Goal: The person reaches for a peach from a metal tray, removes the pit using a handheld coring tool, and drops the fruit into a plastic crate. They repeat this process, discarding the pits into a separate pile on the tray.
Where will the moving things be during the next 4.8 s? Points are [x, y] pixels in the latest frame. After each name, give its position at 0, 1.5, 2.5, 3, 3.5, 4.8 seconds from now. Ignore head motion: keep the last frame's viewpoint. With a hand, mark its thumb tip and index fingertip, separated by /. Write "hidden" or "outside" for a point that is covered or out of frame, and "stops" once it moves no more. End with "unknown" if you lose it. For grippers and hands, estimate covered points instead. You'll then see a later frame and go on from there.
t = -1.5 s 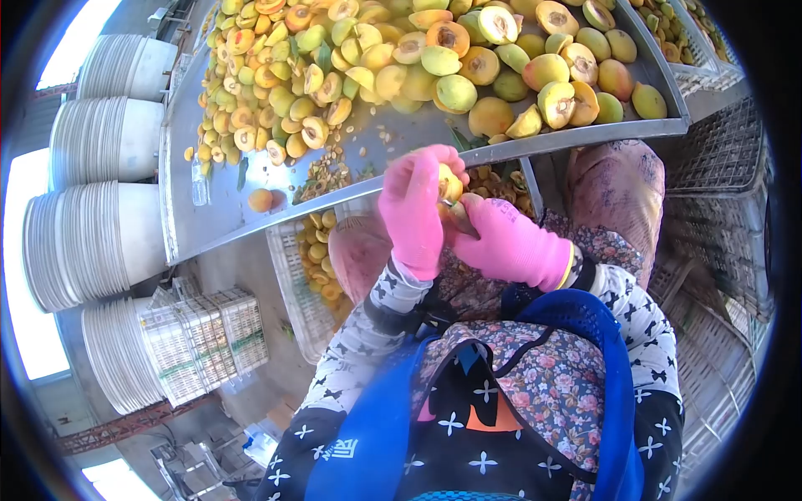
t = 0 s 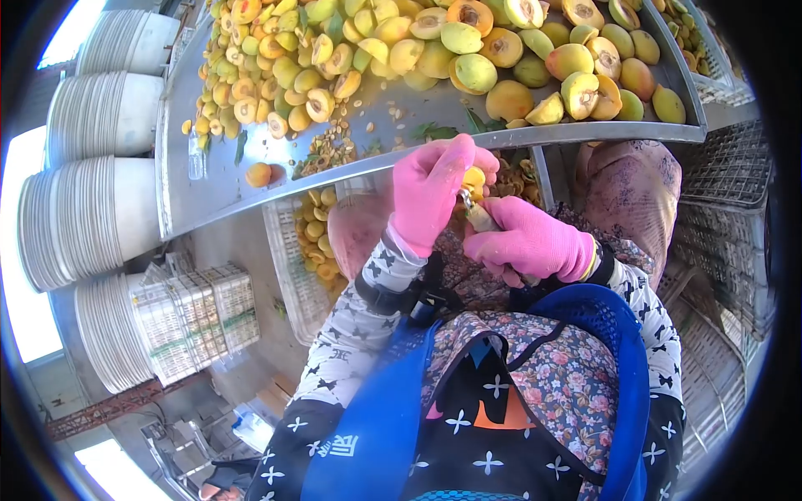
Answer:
metal coring tool with wooden handle: [477, 215] [498, 181] [467, 186] [466, 197] [465, 198] [471, 195]
yellow peach half: [320, 105] [325, 101] [428, 184] [433, 184] [452, 174] [458, 161]
left hand: [459, 142]/[485, 161] [327, 98]/[316, 85] [421, 150]/[441, 139] [428, 148]/[442, 144] [443, 134]/[450, 140] [449, 110]/[470, 133]
right hand: [470, 249]/[479, 252] [492, 201]/[496, 187] [466, 204]/[481, 188] [468, 222]/[480, 202] [465, 226]/[478, 207] [463, 238]/[465, 231]

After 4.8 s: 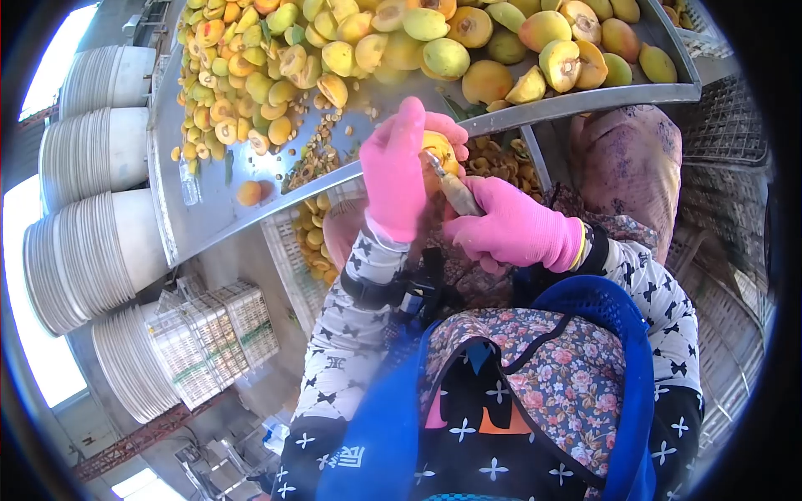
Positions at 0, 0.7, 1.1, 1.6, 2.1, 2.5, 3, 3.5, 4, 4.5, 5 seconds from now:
metal coring tool with wooden handle: [455, 190] [459, 208] [447, 249] [443, 232] [430, 191] [455, 180] [460, 169] [461, 170] [461, 180] [470, 198] [452, 220]
yellow peach half: [435, 158] [444, 170] [286, 253] hidden hidden hidden hidden hidden hidden hidden hidden
yellow peach half: [279, 130] [279, 130] [279, 130] [294, 138] [324, 155] [428, 171] [431, 152] [424, 152] [438, 152] [445, 158] [424, 180]
left hand: [416, 104]/[445, 124] [420, 106]/[465, 150] [278, 235]/[279, 222] [295, 120]/[270, 124] [264, 150]/[313, 110] [399, 140]/[433, 137] [415, 127]/[432, 113] [389, 124]/[410, 106] [416, 126]/[423, 106] [399, 100]/[461, 126] [371, 135]/[433, 149]
right hand: [451, 238]/[454, 229] [466, 259]/[476, 257] [455, 282]/[460, 272] [448, 262]/[449, 251] [427, 225]/[428, 182] [463, 205]/[464, 171] [468, 198]/[475, 174] [458, 197]/[468, 165] [460, 208]/[469, 184] [481, 256]/[483, 255] [461, 276]/[462, 266]

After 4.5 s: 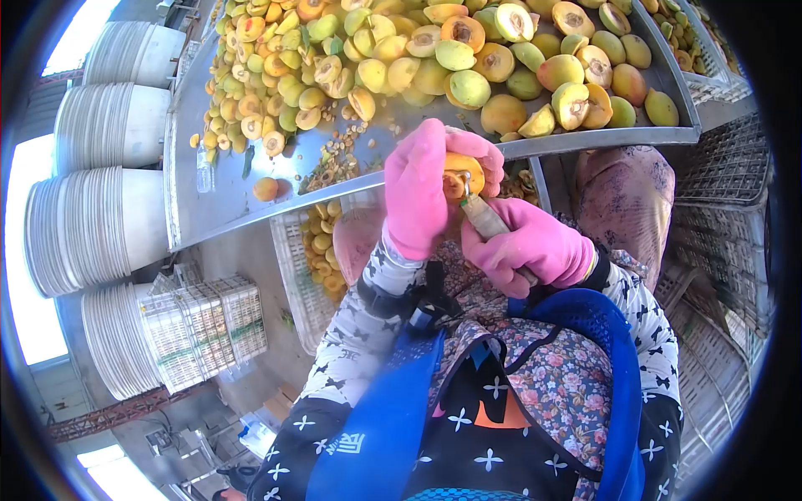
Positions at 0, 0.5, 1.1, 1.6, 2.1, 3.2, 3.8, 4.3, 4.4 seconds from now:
metal coring tool with wooden handle: [479, 213] [461, 232] [460, 229] [464, 200] [499, 159] [469, 199] [466, 221] [461, 254] [473, 231]
yellow peach half: [461, 177] [434, 198] hidden hidden hidden hidden hidden hidden hidden
yellow peach half: [273, 143] [273, 143] [273, 143] [290, 151] [462, 182] [449, 173] [456, 187] [300, 253] hidden
left hand: [431, 123]/[479, 151] [399, 149]/[451, 169] [256, 156]/[245, 160] [289, 155]/[280, 125] [439, 166]/[439, 116] [408, 130]/[450, 130] [433, 137]/[469, 165] [290, 233]/[302, 224] [294, 195]/[299, 186]
right hand: [483, 264]/[485, 264] [463, 282]/[465, 275] [462, 252]/[476, 237] [451, 228]/[458, 210] [469, 188]/[460, 179] [461, 229]/[474, 208] [469, 269]/[480, 273] [464, 283]/[471, 276] [474, 258]/[493, 244]

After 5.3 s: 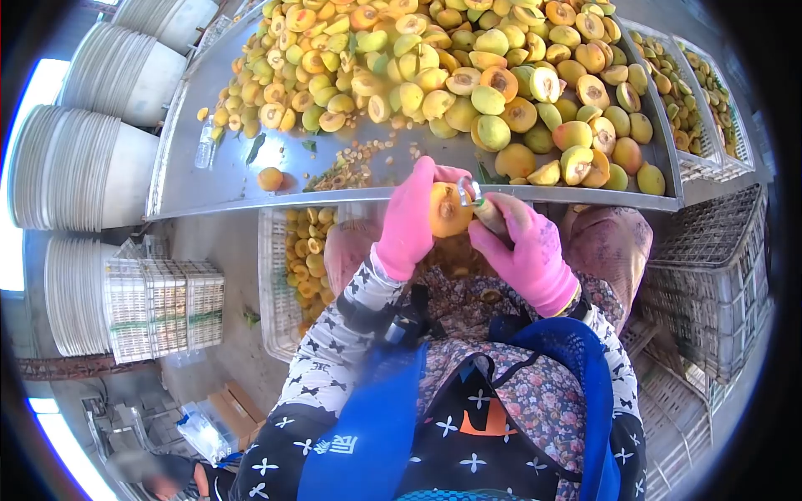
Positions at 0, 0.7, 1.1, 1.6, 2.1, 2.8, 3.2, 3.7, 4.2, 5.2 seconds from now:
metal coring tool with wooden handle: [485, 210] [475, 227] [473, 232] [464, 248] [471, 278] [470, 228] [469, 230] [458, 249] [460, 249] [484, 229]
orange-yellow peach half: [447, 209] [447, 218] [450, 227] [453, 224] [326, 255] hidden hidden hidden hidden hidden
yellow peach half: hidden hidden hidden hidden hidden [356, 145] [447, 220] [444, 223] [456, 213] hidden
left hand: [456, 191]/[451, 182] [450, 188]/[457, 165] [463, 210]/[470, 182] [447, 184]/[467, 194] [336, 222]/[344, 225] [358, 133]/[360, 123] [441, 192]/[460, 181] [416, 176]/[447, 178] [435, 169]/[463, 171] [386, 120]/[392, 121]
right hand: [477, 230]/[486, 197] [479, 242]/[485, 223] [481, 247]/[486, 230] [458, 270]/[462, 264] [477, 294]/[480, 283] [463, 247]/[471, 229] [471, 248]/[477, 229] [452, 268]/[464, 254] [450, 280]/[451, 274] [481, 251]/[489, 235]

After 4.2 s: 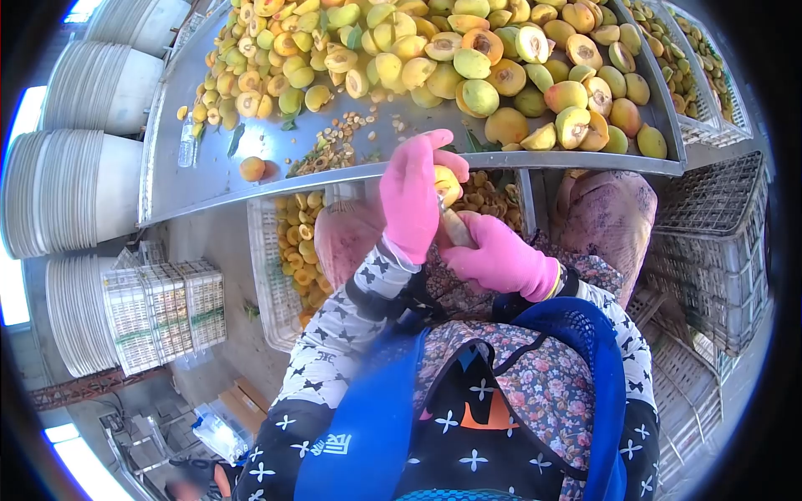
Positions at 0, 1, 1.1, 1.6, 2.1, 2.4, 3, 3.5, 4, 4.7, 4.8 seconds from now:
metal coring tool with wooden handle: [452, 224] [478, 201] [474, 194] [472, 196] [473, 205] [468, 219] [466, 225] [480, 184] [477, 191] [477, 201] [477, 206]
yellow peach half: hidden [368, 106] [383, 128] [454, 173] [456, 176] [457, 176] hidden hidden hidden hidden hidden
pale yellow peach half: hidden hidden hidden hidden hidden hidden hidden [413, 136] [450, 174] [469, 167] [470, 168]
left hand: [417, 139]/[449, 140] [363, 93]/[370, 94] [373, 110]/[399, 111] [434, 150]/[458, 146] [432, 143]/[459, 152] [443, 151]/[457, 156] [414, 83]/[395, 66] [382, 123]/[413, 106] [416, 143]/[454, 124] [443, 123]/[472, 132] [444, 125]/[473, 135]
right hand: [444, 259]/[445, 252] [475, 225]/[483, 207] [467, 216]/[473, 192] [473, 217]/[483, 195] [467, 230]/[476, 215] [464, 257]/[456, 251] [473, 242]/[484, 228] [466, 210]/[474, 195] [477, 209]/[489, 188] [463, 227]/[472, 220] [464, 233]/[469, 227]

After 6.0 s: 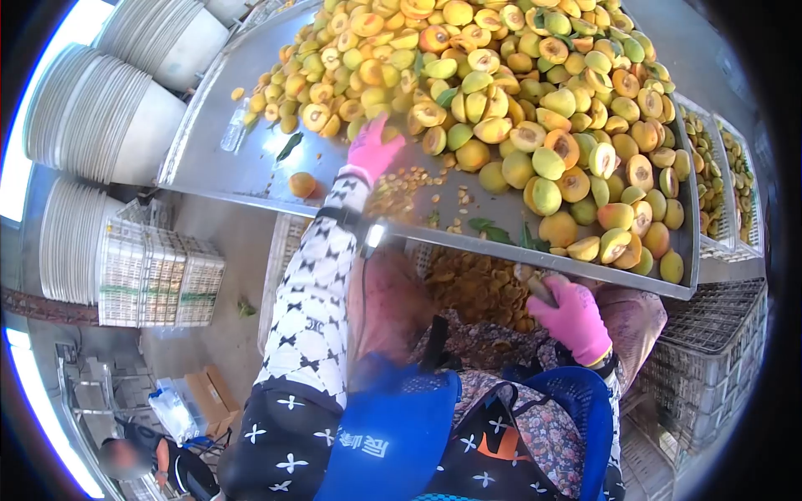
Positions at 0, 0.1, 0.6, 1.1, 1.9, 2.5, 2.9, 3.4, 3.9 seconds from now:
metal coring tool with wooden handle: [538, 287] [532, 299] [514, 292] [504, 306] [503, 335] [522, 314] [541, 288] [529, 280] [554, 267]
yellow peach half: [390, 134] [395, 133] [478, 264] [504, 283] [490, 285] hidden hidden hidden hidden
yellow-green peach half: hidden hidden hidden hidden hidden [526, 168] [504, 207] [491, 207] [520, 279]
left hand: [397, 139]/[382, 119] [401, 143]/[388, 119] [466, 231]/[493, 223] [508, 249]/[513, 241] [497, 258]/[501, 227] [557, 217]/[566, 192] [506, 211]/[503, 170] [488, 223]/[492, 189] [515, 252]/[528, 231]
right hand: [533, 301]/[544, 292] [527, 318]/[534, 308] [502, 311]/[517, 285] [495, 324]/[508, 313] [497, 366]/[488, 362] [520, 336]/[533, 324] [532, 308]/[546, 302] [514, 300]/[528, 275] [528, 288]/[534, 272]

